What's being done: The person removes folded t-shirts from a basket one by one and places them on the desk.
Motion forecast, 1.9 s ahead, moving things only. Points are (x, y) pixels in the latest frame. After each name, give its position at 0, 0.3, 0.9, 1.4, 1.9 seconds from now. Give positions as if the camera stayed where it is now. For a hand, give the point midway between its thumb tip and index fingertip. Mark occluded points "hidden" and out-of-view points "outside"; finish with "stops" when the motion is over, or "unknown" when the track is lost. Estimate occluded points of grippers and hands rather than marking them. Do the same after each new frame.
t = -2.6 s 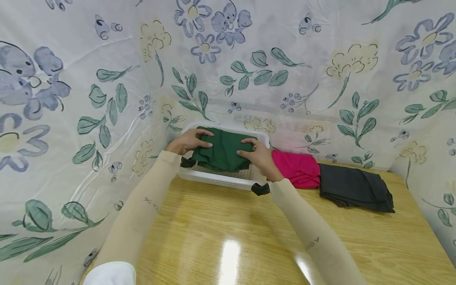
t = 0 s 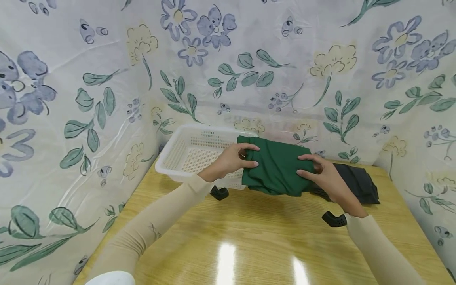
folded green t-shirt: (276, 165) (287, 172) (300, 184) (306, 198) (306, 207)
left hand: (247, 157) (257, 162) (270, 175) (277, 188) (276, 198)
right hand: (286, 164) (296, 170) (310, 183) (314, 195) (311, 203)

